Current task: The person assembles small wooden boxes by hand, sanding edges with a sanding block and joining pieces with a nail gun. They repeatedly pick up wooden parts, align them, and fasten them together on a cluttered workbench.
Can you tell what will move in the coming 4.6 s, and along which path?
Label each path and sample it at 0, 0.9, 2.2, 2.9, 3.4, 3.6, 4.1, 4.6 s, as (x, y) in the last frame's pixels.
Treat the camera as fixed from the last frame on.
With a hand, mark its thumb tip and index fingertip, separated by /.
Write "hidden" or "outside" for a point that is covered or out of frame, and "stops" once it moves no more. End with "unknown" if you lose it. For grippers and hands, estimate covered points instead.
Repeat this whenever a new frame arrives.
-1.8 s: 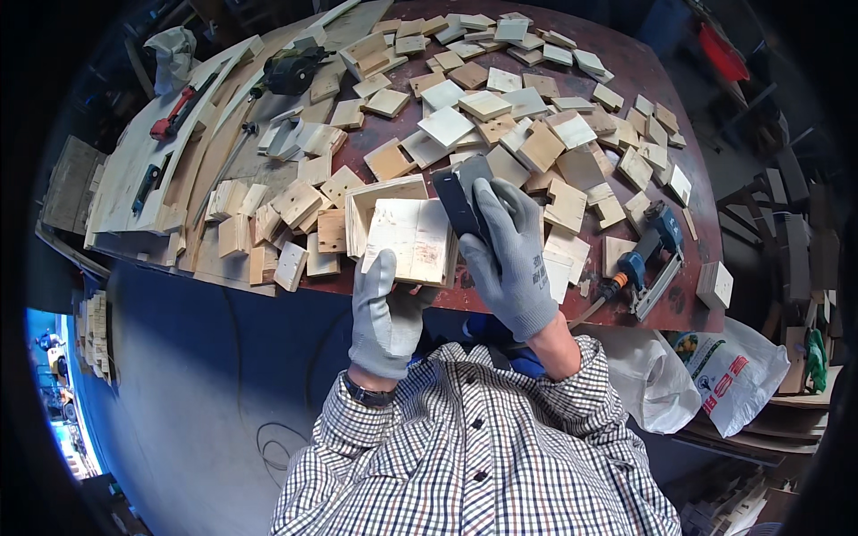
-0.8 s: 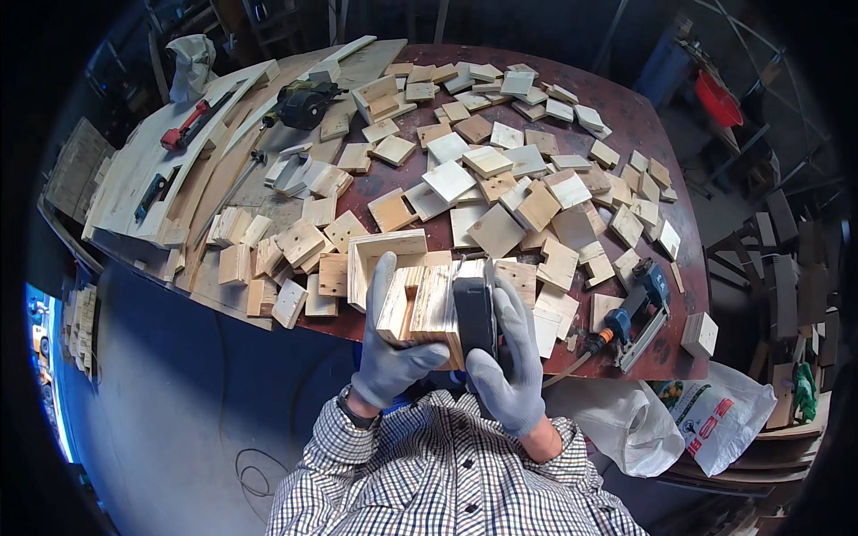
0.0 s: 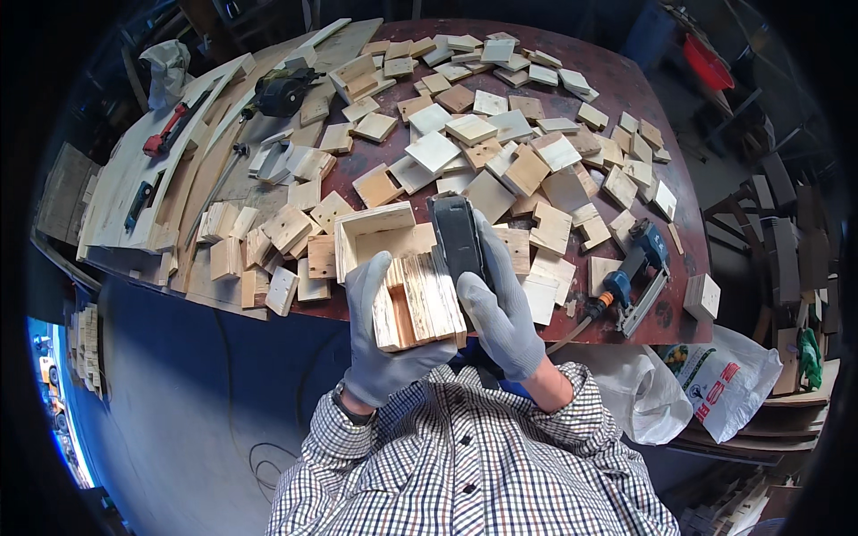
layered wooden block: (417, 300) (384, 277) (388, 277) (382, 263) (394, 269) (380, 252) (394, 265) (396, 260)
black sanding block: (459, 247) (448, 242) (426, 243) (439, 239) (459, 241) (422, 268) (432, 231) (445, 222)
left hand: (458, 348)/(380, 255) (322, 272)/(365, 241) (335, 267)/(392, 241) (320, 265)/(379, 239) (334, 263)/(392, 240) (340, 265)/(405, 238) (355, 268)/(409, 247) (341, 272)/(401, 253)
right hand: (467, 284)/(469, 229) (457, 293)/(469, 218) (435, 294)/(461, 216) (441, 285)/(464, 214) (446, 287)/(490, 220) (427, 310)/(434, 259) (440, 279)/(444, 220) (446, 268)/(460, 201)

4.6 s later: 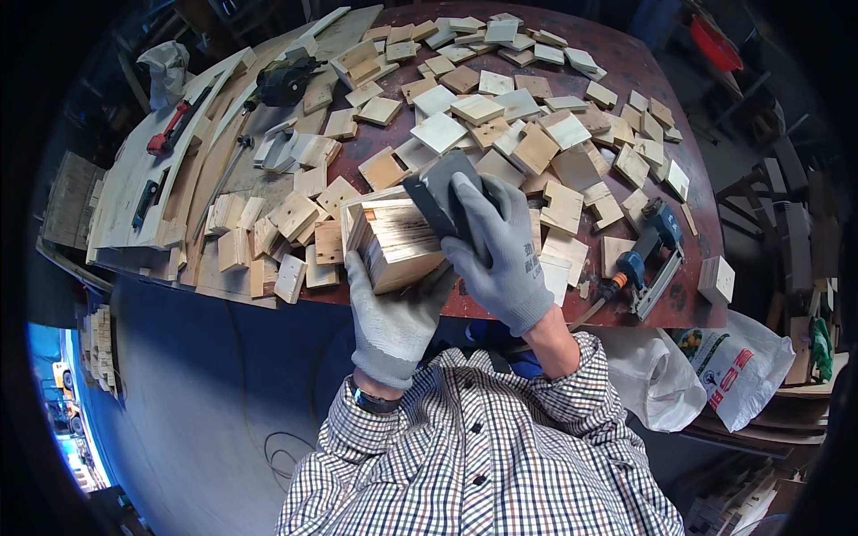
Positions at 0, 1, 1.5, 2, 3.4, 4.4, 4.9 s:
layered wooden block: (401, 243) (412, 255) (422, 256) (386, 250) (410, 269) (431, 284) (419, 301)
black sanding block: (448, 201) (473, 250) (477, 241) (453, 288) (487, 212) (469, 233) (472, 230)
left hand: (345, 257)/(407, 236) (403, 279)/(402, 257) (424, 278)/(390, 251) (386, 270)/(357, 246) (438, 339)/(428, 332) (435, 355)/(441, 350) (431, 337)/(374, 325)
right hand: (451, 249)/(463, 179) (474, 263)/(491, 210) (478, 247)/(482, 210) (458, 333)/(460, 281) (502, 224)/(494, 165) (486, 269)/(482, 200) (484, 250)/(492, 195)

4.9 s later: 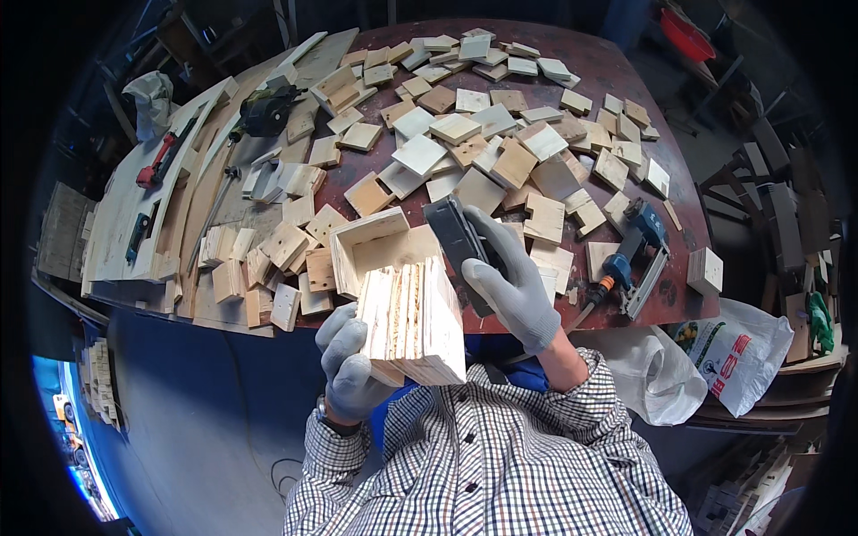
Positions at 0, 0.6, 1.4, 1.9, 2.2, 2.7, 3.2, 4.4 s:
layered wooden block: (412, 322) (369, 323) (348, 299) (340, 319) (350, 332) (375, 346) (391, 369) (347, 352)
black sanding block: (457, 249) (476, 272) (412, 276) (433, 282) (436, 291) (436, 291) (434, 291) (443, 293)
left hand: (426, 355)/(370, 348) (386, 348)/(322, 323) (348, 360)/(362, 300) (309, 349)/(352, 296) (311, 349)/(351, 302) (329, 334)/(386, 296) (326, 336)/(387, 299) (292, 365)/(333, 324)
right hand: (470, 268)/(474, 214) (497, 279)/(479, 234) (431, 347)/(437, 256) (454, 316)/(436, 277) (441, 318)/(434, 268) (420, 384)/(405, 307) (478, 373)/(437, 251) (462, 320)/(458, 267)

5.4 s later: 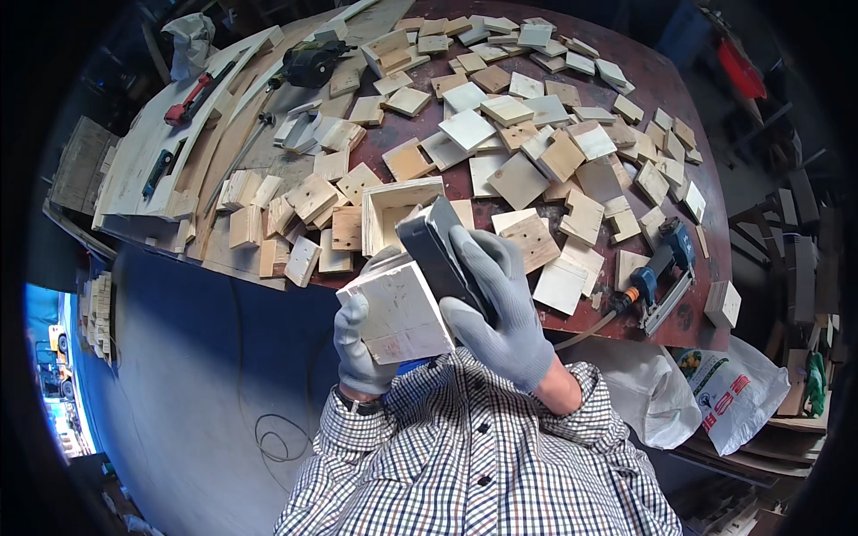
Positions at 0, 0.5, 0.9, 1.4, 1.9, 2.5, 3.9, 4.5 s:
layered wooden block: (397, 310) (410, 301) (409, 278) (411, 287) (388, 303) (409, 298) (388, 296) (403, 286)
black sanding block: (441, 257) (454, 248) (475, 240) (478, 242) (448, 300) (484, 225) (465, 222) (460, 249)
left hand: (352, 306)/(389, 258) (373, 292)/(406, 266) (413, 300)/(384, 252) (371, 280)/(388, 250) (355, 281)/(410, 257) (344, 280)/(400, 247) (330, 284)/(382, 255) (331, 276)/(382, 240)
right hand: (447, 312)/(458, 236) (470, 313)/(468, 232) (479, 286)/(482, 224) (478, 300)/(493, 223) (466, 370)/(445, 308) (487, 261)/(493, 203) (479, 242)/(466, 192) (482, 274)/(475, 220)

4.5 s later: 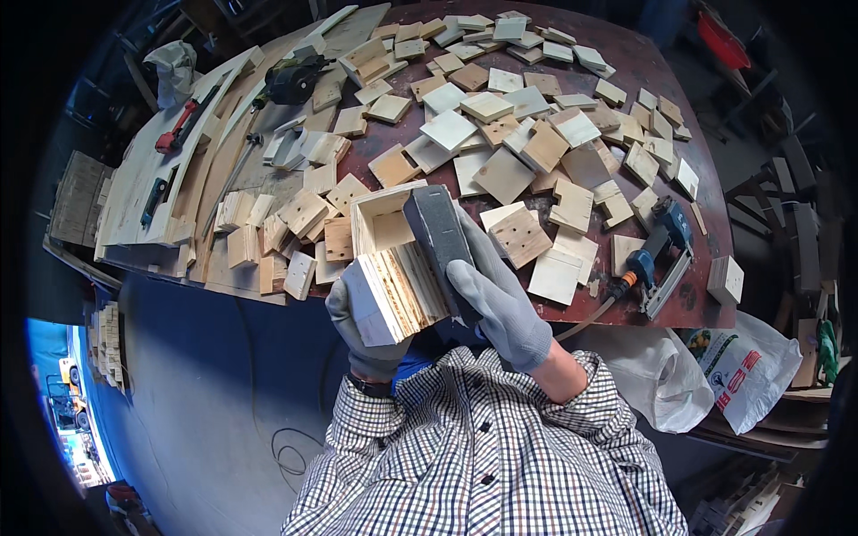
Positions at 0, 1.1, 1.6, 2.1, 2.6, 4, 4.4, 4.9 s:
layered wooden block: (395, 292) (398, 285) (405, 292) (419, 291) (381, 272) (405, 236) (399, 242) (389, 243)
black sanding block: (442, 252) (444, 261) (433, 258) (482, 230) (504, 238) (481, 201) (490, 194) (490, 206)
left hand: (324, 289)/(371, 249) (440, 312)/(349, 248) (448, 315)/(371, 242) (437, 323)/(413, 278) (410, 301)/(332, 253) (349, 254)/(408, 228) (344, 260)/(397, 228) (333, 264)/(391, 225)
right hand: (462, 274)/(456, 221) (457, 305)/(460, 244) (448, 310)/(445, 244) (483, 268)/(488, 213) (503, 258)/(517, 211) (473, 248)/(485, 190) (487, 241)/(499, 184) (487, 233)/(507, 181)

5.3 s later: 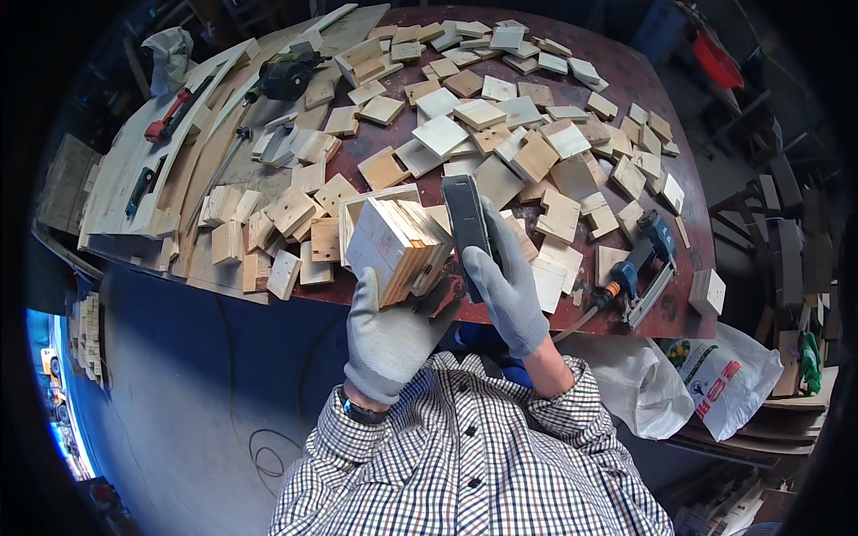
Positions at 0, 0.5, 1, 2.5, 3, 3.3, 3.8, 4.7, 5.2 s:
layered wooden block: (398, 248) (358, 256) (367, 267) (448, 316) (676, 412) (651, 415) hidden hidden hidden
black sanding block: (469, 233) (413, 271) (432, 232) (476, 292) stops
white woven sack: (639, 385) (639, 385) (639, 385) (639, 385) (639, 385) (656, 395) (653, 397) (630, 376) (632, 373)
left hand: (358, 272)/(421, 254) (374, 287)/(402, 254) (375, 296)/(386, 264) (433, 346)/(439, 289) (594, 401)/(639, 359) (602, 401)/(624, 401) (592, 396)/(603, 398) (573, 366)/(592, 347) (368, 296)/(335, 274)
right hand: (466, 257)/(477, 209) (423, 327)/(420, 255) (445, 279)/(445, 215) (469, 344)/(498, 273) (655, 433)/(700, 424) (636, 426)/(673, 407) (612, 379)/(628, 369) (632, 392)/(641, 380) (494, 331)/(512, 278)

